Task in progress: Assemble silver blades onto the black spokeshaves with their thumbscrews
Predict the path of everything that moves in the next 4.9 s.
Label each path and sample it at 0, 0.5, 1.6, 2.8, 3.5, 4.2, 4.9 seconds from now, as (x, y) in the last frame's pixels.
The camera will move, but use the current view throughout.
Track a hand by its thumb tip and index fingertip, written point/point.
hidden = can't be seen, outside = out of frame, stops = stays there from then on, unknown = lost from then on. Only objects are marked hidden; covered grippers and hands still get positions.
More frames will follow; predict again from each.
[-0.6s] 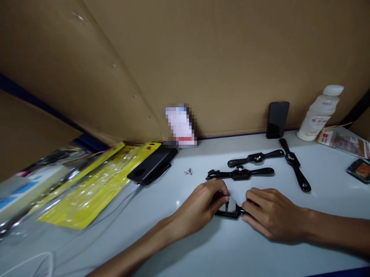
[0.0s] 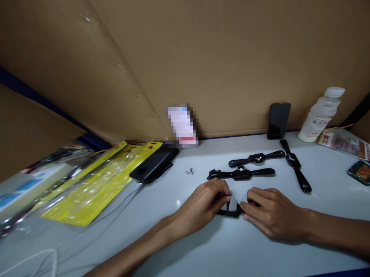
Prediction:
small black cap plate: (214, 172) (214, 172) (200, 178) (233, 207) stops
silver thumbscrew: (190, 171) (190, 171) (190, 171) (190, 171) (192, 172) (231, 201) (233, 199)
left hand: (226, 196)/(228, 199) (194, 162)/(192, 164) (199, 182)/(198, 183) (188, 162)/(190, 162) (195, 174)/(190, 177) (224, 201)/(224, 213) (223, 199)/(224, 213)

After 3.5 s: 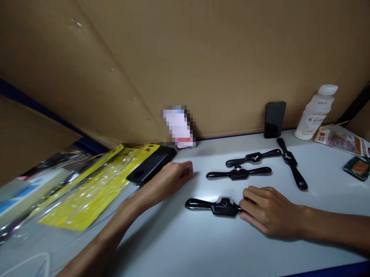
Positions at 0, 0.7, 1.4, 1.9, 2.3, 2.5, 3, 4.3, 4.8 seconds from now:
silver thumbscrew: (188, 173) (226, 201) stops
left hand: (193, 174)/(187, 178) (221, 201)/(220, 213) (219, 199)/(221, 212) (225, 195)/(227, 204) (225, 196)/(233, 201) (224, 198)/(232, 204) (224, 199)/(229, 208) (219, 199)/(230, 209) (223, 199)/(233, 204)

